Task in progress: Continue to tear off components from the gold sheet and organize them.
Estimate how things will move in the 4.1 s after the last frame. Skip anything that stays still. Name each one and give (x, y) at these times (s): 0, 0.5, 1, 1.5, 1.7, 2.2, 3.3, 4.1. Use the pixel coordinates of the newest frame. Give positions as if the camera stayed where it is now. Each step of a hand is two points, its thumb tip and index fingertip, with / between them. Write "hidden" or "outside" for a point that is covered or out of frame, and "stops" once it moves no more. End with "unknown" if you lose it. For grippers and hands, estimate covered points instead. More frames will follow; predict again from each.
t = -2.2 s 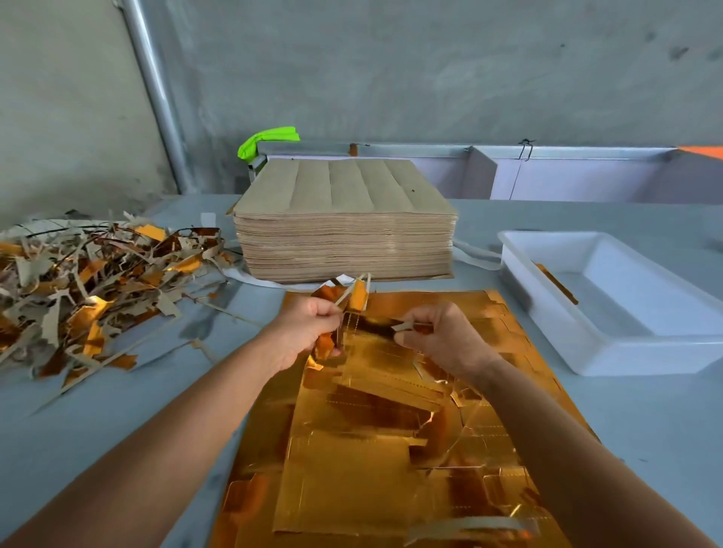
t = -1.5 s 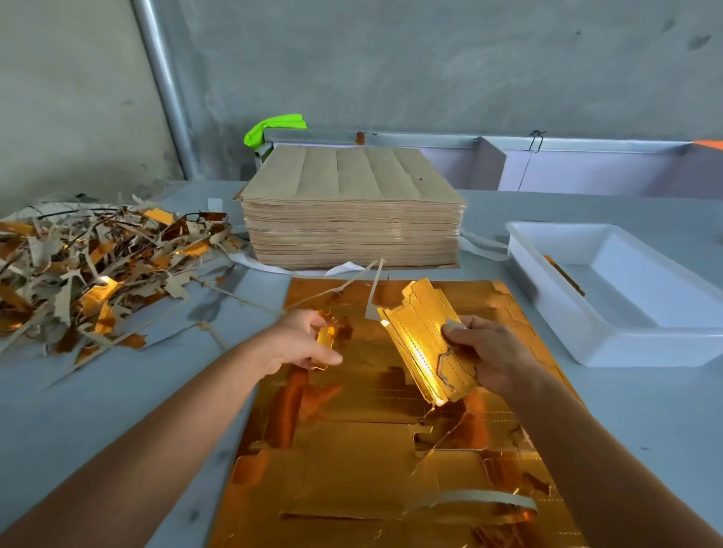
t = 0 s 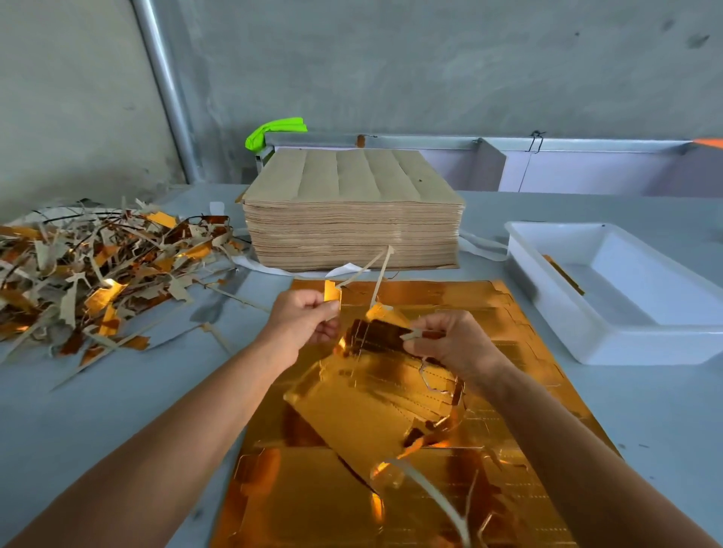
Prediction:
stack of gold cutouts: (401, 364) (404, 357) (426, 323) (373, 371) (374, 370) (382, 357) (444, 321) (410, 324)
gold sheet remnant with scrap strips: (350, 418) (350, 408) (349, 389) (379, 430) (386, 434) (409, 446) (420, 412) (444, 425)
left hand: (335, 307)/(337, 314) (355, 340)/(351, 331) (342, 313)/(345, 320) (362, 315)/(362, 316) (356, 306)/(357, 311) (352, 302)/(348, 312) (288, 332)/(299, 327) (371, 286)/(357, 288)
right hand: (404, 345)/(402, 344) (409, 337)/(409, 333) (433, 312)/(438, 291) (374, 356)/(380, 353) (377, 346)/(381, 348) (391, 335)/(392, 333) (461, 311)/(468, 313) (428, 312)/(431, 312)

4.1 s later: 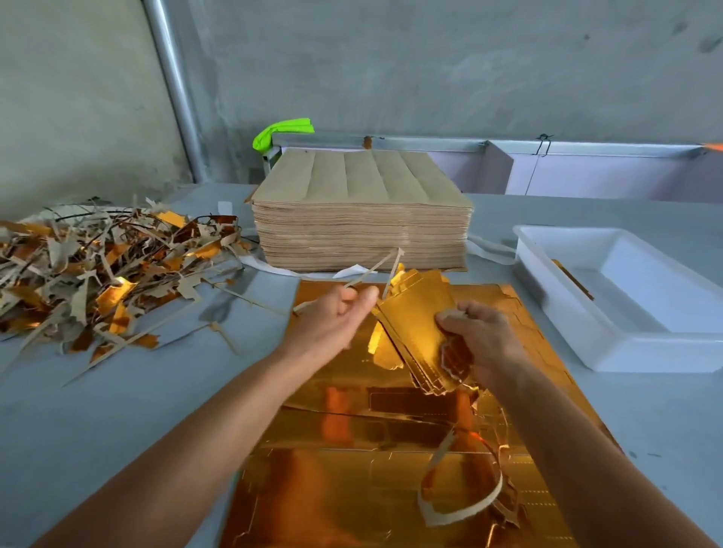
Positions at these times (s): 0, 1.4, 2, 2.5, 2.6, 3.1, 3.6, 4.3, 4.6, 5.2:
stack of gold cutouts: (418, 328) (368, 307) (349, 300) (401, 330) (404, 339) (395, 305) (411, 322) (418, 313) (430, 324) (439, 305)
gold sheet remnant with scrap strips: (452, 429) (449, 412) (457, 422) (445, 419) stops
left hand: (381, 289)/(366, 290) (356, 299)/(313, 290) (332, 296)/(320, 302) (388, 302)/(386, 299) (398, 306)/(386, 299) (385, 307)/(371, 307) (378, 303)/(366, 289) (391, 297)/(376, 282) (411, 315)/(414, 326) (412, 306)/(413, 299)
right hand: (437, 315)/(439, 316) (450, 326)/(440, 316) (406, 343)/(411, 372) (425, 291)/(410, 299) (416, 299)/(402, 305) (395, 332)/(399, 330) (416, 319)/(430, 300) (435, 308)/(454, 307) (431, 306)/(446, 308) (451, 315)/(443, 312)

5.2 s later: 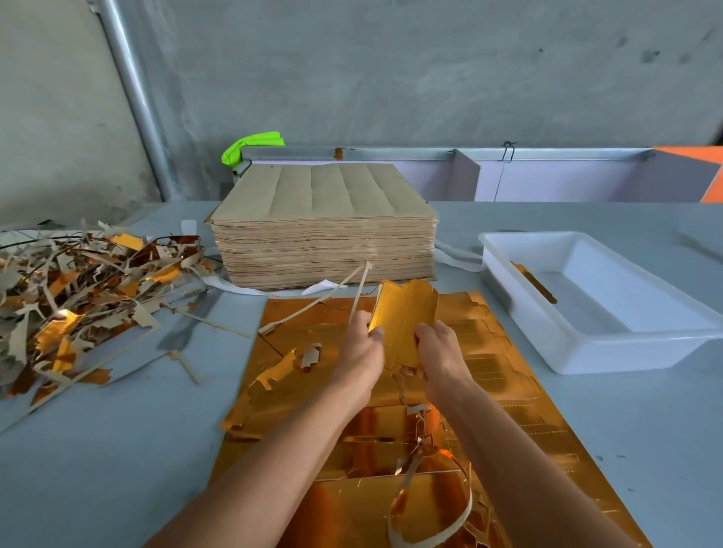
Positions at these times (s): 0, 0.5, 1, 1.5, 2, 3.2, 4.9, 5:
stack of gold cutouts: (403, 320) (426, 305) (475, 270) (540, 251) (541, 277) (534, 284) stops
gold sheet remnant with scrap strips: (420, 441) (420, 441) (420, 441) (420, 441) (420, 441) (420, 441) hidden outside
left hand: (377, 321)/(379, 314) (402, 307)/(407, 305) (454, 280)/(456, 275) (524, 258)/(511, 232) (523, 271)/(518, 273) (337, 353)/(347, 332) unknown
right hand: (417, 328)/(410, 325) (442, 305)/(439, 309) (493, 277)/(489, 265) (565, 265)/(564, 252) (562, 288)/(552, 278) (398, 364)/(412, 339) (295, 288)/(289, 290) (291, 303)/(285, 305)

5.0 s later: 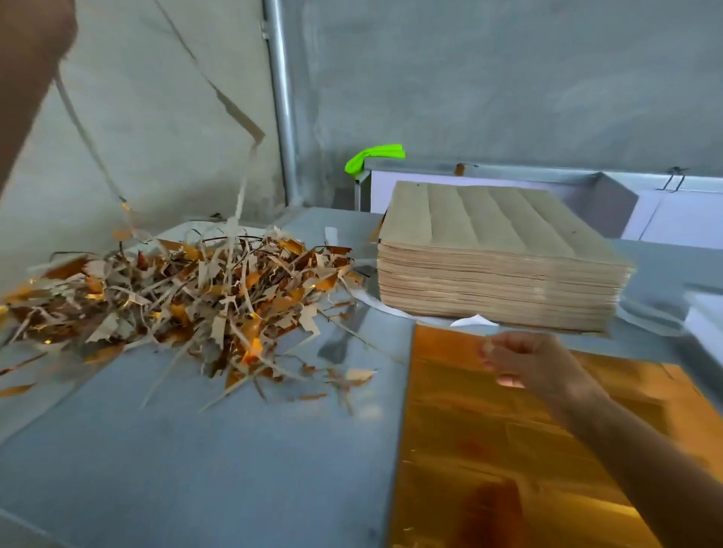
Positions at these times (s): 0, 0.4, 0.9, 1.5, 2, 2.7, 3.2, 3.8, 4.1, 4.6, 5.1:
gold sheet remnant with scrap strips: (237, 119) (300, 398) stops
die-cut gold sheet: (548, 458) (548, 458) (548, 458) (548, 458) (548, 458) (548, 458) (546, 485) (565, 501) (600, 493) (609, 467) (596, 465)
left hand: (223, 160)/(222, 143) (343, 358)/(338, 303) (329, 367)/(318, 347) (493, 461)/(468, 395) (488, 465)/(460, 407) (520, 459)/(519, 465) (524, 431)/(512, 416) (530, 408)/(519, 387) (604, 342)/(574, 287) (652, 282)/(637, 291) (660, 298)/(674, 300)
right hand: (480, 349)/(473, 348) (521, 402)/(511, 396) outside (616, 479)/(630, 463) (648, 476)/(642, 449) outside/(715, 463) outside outside outside outside (687, 341)/(687, 316)

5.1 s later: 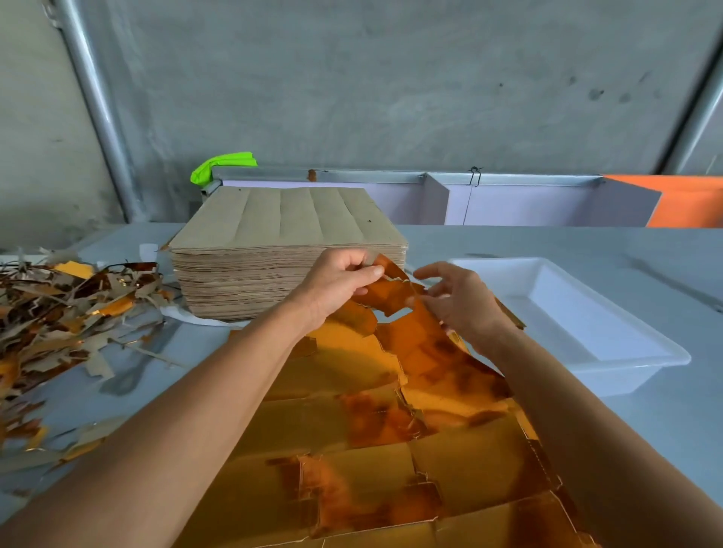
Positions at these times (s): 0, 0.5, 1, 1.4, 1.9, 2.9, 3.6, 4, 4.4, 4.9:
die-cut gold sheet: (367, 418) (367, 419) (364, 418) (367, 423) (374, 437) (373, 445) (377, 454) (374, 457) (373, 451) (376, 452)
bunch of gold cutouts: hidden hidden (427, 292) (450, 309) (421, 336) (435, 348) (421, 352) (418, 343) (427, 340) (437, 329)
left hand: (382, 265)/(389, 265) (390, 287)/(394, 281) (359, 279)/(360, 291) (397, 337)/(379, 333) (395, 367)/(407, 363) (361, 376)/(443, 333) (372, 385)/(393, 359) (374, 365)/(391, 341) (373, 353)/(400, 329) (367, 364)/(391, 344)
right hand: (409, 296)/(409, 277) (397, 293)/(388, 284) (458, 286)/(456, 283) (484, 302)/(465, 273) (410, 339)/(420, 346) (444, 377)/(431, 343) (426, 391)/(420, 342) (427, 370)/(410, 358) (423, 358)/(407, 360) (464, 317)/(462, 303)

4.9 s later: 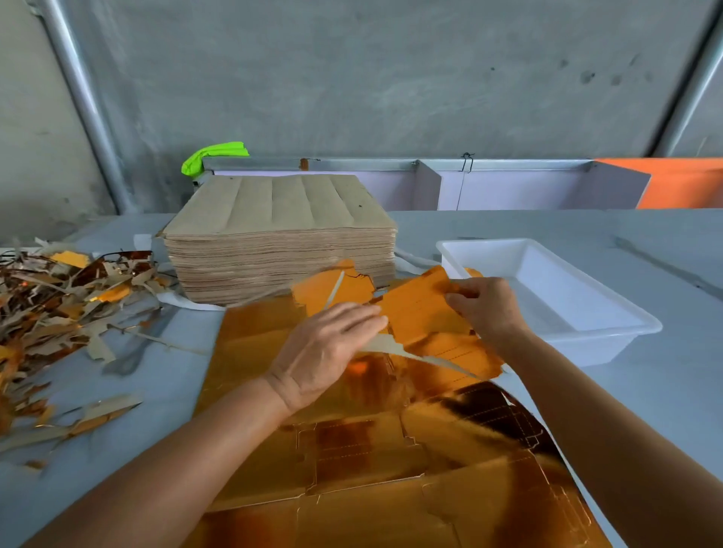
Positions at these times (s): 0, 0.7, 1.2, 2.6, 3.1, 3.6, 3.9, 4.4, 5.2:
die-cut gold sheet: (367, 418) (363, 421) (362, 417) (360, 416) (358, 417) (361, 425) (339, 413) (367, 424) (366, 423)
bunch of gold cutouts: (424, 305) (440, 308) (448, 297) (415, 344) (426, 322) (475, 309) (481, 315) (491, 321) (485, 358)
left hand: (356, 337)/(378, 317) (382, 381)/(386, 353) (391, 367)/(387, 347) (371, 382)/(359, 359) (358, 358)/(377, 321) (398, 372)/(409, 333) (476, 401)/(469, 346) (457, 381)/(455, 385) (427, 324)/(416, 333)
right hand: (449, 292)/(447, 280) (478, 301)/(473, 294) (485, 294)/(477, 286) (434, 328)/(430, 320) (454, 318)/(454, 310) (507, 306)/(509, 285) (519, 310)/(513, 285) (534, 316)/(506, 304) (464, 380)/(460, 372)

